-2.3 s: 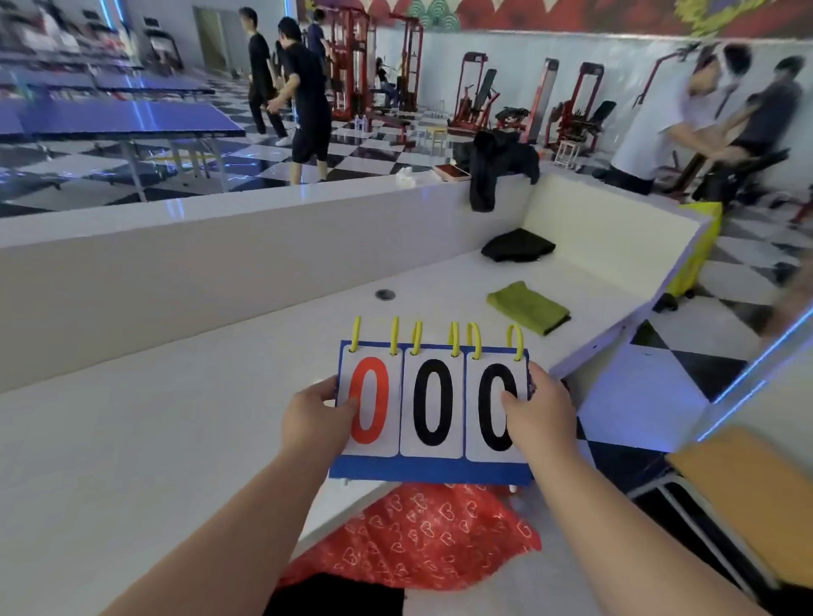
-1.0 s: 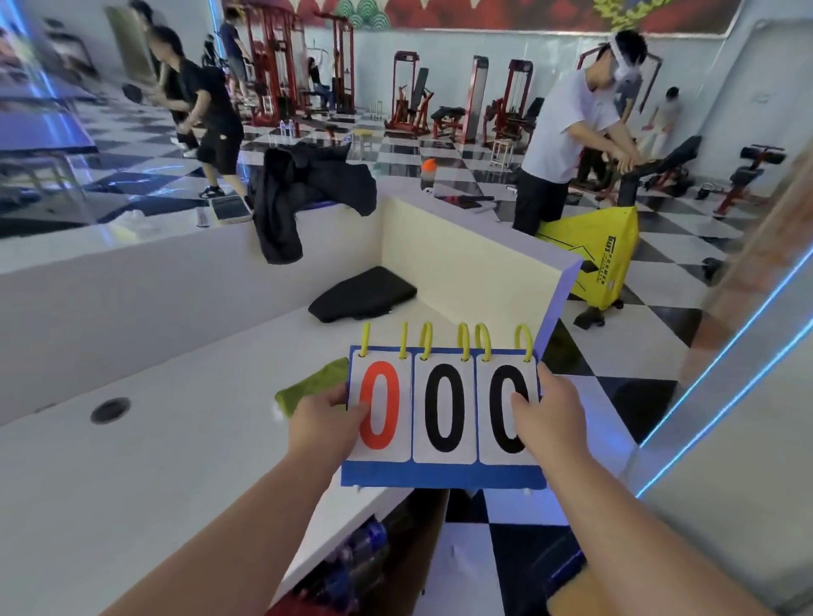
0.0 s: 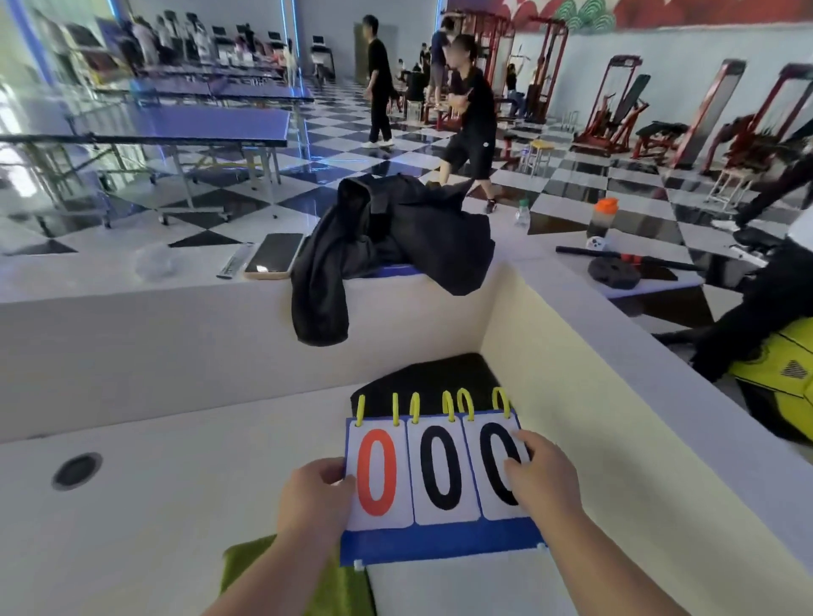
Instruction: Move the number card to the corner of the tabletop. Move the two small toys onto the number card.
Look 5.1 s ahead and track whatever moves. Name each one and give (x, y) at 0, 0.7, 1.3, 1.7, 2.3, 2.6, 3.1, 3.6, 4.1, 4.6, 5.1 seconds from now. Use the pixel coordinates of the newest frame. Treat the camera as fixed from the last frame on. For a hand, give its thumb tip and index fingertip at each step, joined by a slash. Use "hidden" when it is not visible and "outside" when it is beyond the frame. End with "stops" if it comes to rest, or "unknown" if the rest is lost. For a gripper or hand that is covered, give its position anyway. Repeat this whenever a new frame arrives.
blue flip number scoreboard: (440, 483) (436, 414) (443, 400) (428, 412) stops
left hand: (346, 473)/(353, 460) (382, 411)/(386, 410) (377, 412)/(352, 385) (42, 608)/outside unknown
right hand: (513, 459)/(512, 430) (483, 387)/(478, 373) (411, 387)/(414, 363) (81, 556)/(100, 471) unknown

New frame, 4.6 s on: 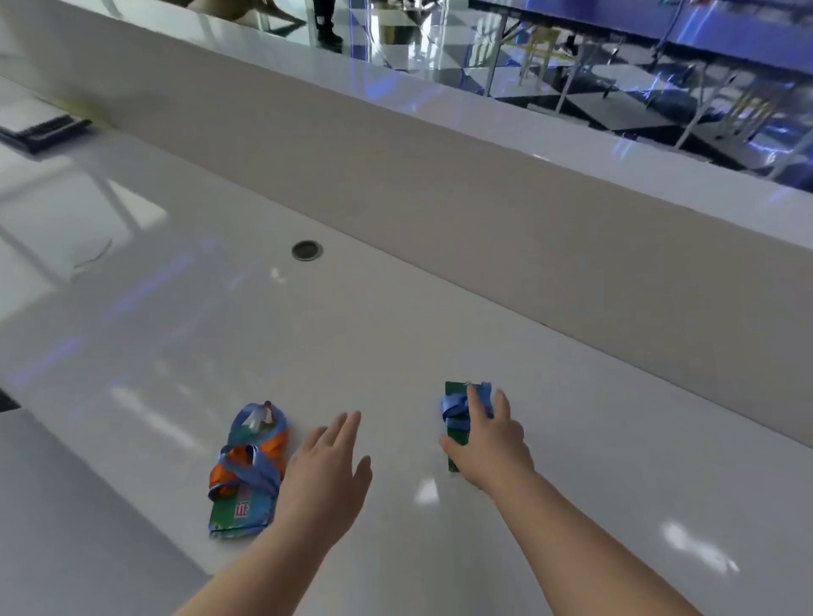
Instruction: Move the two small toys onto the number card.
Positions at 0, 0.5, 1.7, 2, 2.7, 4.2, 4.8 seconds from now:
green cards with blue and orange straps: (249, 471) (267, 485) (337, 452) (463, 466) hidden hidden hidden
green card with blue strap: (465, 419) (449, 406) (423, 410) (588, 460) hidden hidden hidden
left hand: (365, 445)/(351, 398) (286, 410)/(278, 381) (349, 440)/(322, 396) (487, 450)/(457, 396) unknown
right hand: (441, 432)/(471, 383) (445, 426)/(439, 381) (433, 453)/(412, 377) (593, 522)/(597, 421) unknown

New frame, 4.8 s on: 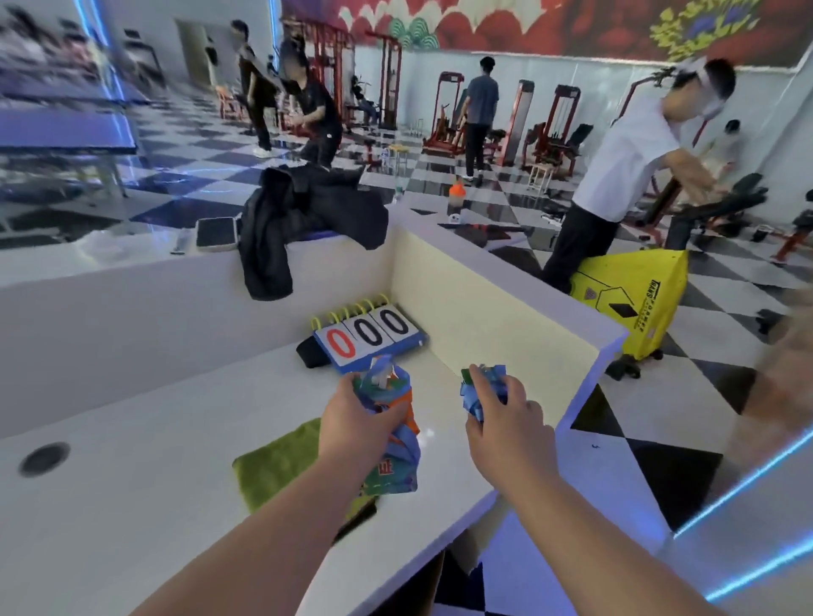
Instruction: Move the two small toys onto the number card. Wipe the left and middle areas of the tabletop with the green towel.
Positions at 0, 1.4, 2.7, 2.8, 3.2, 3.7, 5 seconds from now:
green cards with blue and orange straps: (387, 425) (355, 336) (347, 342) stops
green card with blue strap: (484, 394) (380, 318) (383, 325) stops
folded green towel: (299, 476) (299, 476) (299, 476) (299, 476) (304, 483) (304, 475) (268, 379)
left hand: (404, 402)/(376, 387) (356, 327)/(327, 325) (196, 466)/(174, 447) (185, 480)/(162, 458) (183, 486)/(162, 464) (185, 481)/(157, 458) (191, 411)/(174, 397)
right hand: (473, 412)/(480, 364) (374, 328)/(374, 306) (282, 438)/(272, 412) (275, 457)/(271, 428) (261, 491)/(270, 468) (263, 486)/(270, 462) (234, 381)/(235, 361)

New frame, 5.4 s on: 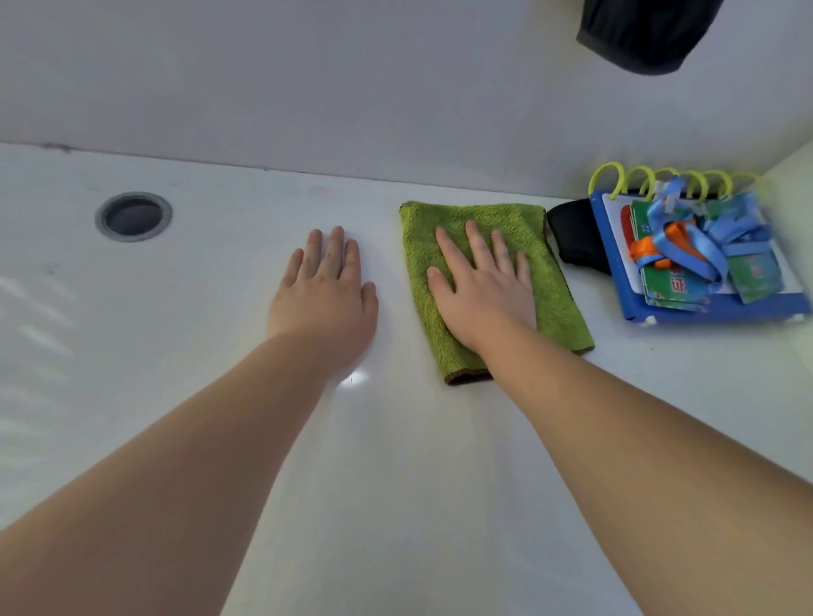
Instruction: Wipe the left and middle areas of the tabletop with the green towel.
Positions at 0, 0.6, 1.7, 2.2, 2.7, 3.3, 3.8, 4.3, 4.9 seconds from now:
folded green towel: (490, 287) (509, 488) (487, 349) (473, 256) (480, 285) (505, 509) outside outside outside
left hand: (364, 278)/(344, 233) (365, 307)/(348, 259) (365, 285)/(353, 243) (362, 279)/(350, 233) (358, 283)/(347, 241) (360, 289)/(346, 244) (346, 279)/(352, 250) (58, 508)/(73, 426) outside
right hand: (434, 266)/(444, 225) (445, 464)/(461, 396) (426, 316)/(441, 267) (418, 219)/(425, 188) (421, 264)/(427, 222) (427, 473)/(444, 403) (389, 587)/(408, 499) (385, 582)/(406, 494) outside/(341, 544)

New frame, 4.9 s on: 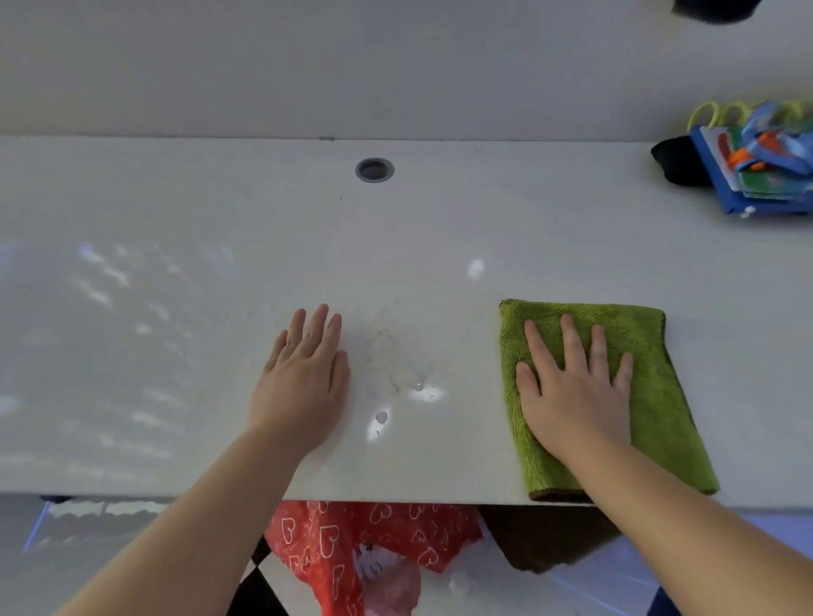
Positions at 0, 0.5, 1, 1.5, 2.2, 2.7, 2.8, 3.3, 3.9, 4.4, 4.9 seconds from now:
folded green towel: (600, 398) (439, 407) (403, 399) (419, 295) (430, 201) (432, 184) (432, 200) (395, 337) (407, 291) (422, 205) (425, 175)
left hand: (334, 349)/(330, 308) (297, 341)/(292, 300) (301, 336)/(298, 296) (324, 242)/(320, 213) (338, 195)/(334, 169) (339, 199)/(336, 176) stops
right hand: (525, 362)/(534, 317) (375, 366)/(396, 320) (342, 357)/(362, 313) (361, 264)/(377, 226) (379, 178)/(390, 150) (381, 165)/(390, 142) (381, 181)/(389, 157) (342, 309)/(357, 267) (358, 258)/(375, 222) (372, 180)/(384, 157) (375, 155)/(379, 129)

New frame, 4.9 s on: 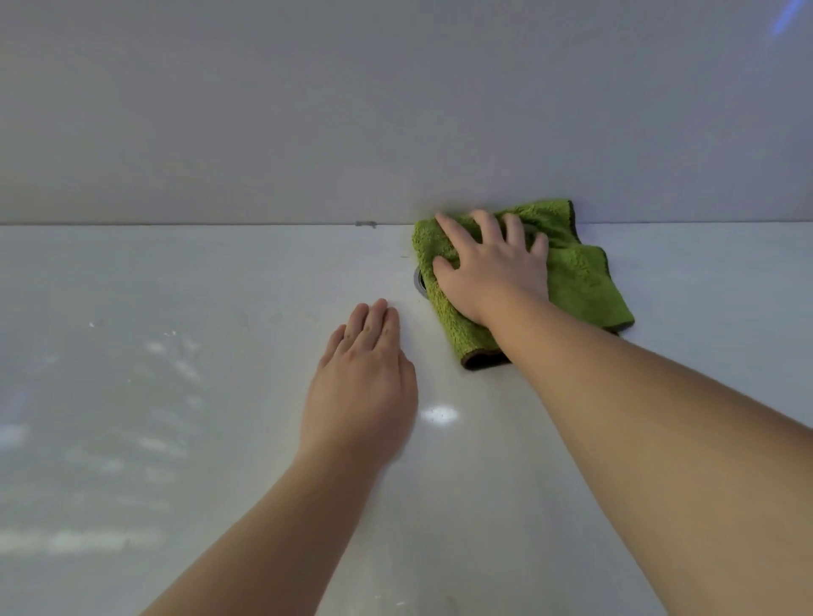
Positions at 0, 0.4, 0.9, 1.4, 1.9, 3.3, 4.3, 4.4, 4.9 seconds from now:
folded green towel: (518, 282) (523, 309) (542, 441) outside outside (507, 316) (507, 296) (502, 298) (496, 301)
left hand: (392, 345)/(386, 294) (392, 347)/(388, 298) (388, 347)/(384, 307) (389, 350)/(389, 312) (378, 351)/(379, 311) (387, 341)/(387, 294) (526, 280)/(518, 232) (551, 276)/(537, 233) (561, 266)/(543, 234)
right hand: (441, 253)/(444, 211) (444, 279)/(457, 234) (447, 406)/(464, 342) outside/(469, 520) outside/(453, 576) (423, 282)/(441, 234) (620, 303)/(593, 266) (631, 311)/(605, 271) (595, 280)/(579, 257)

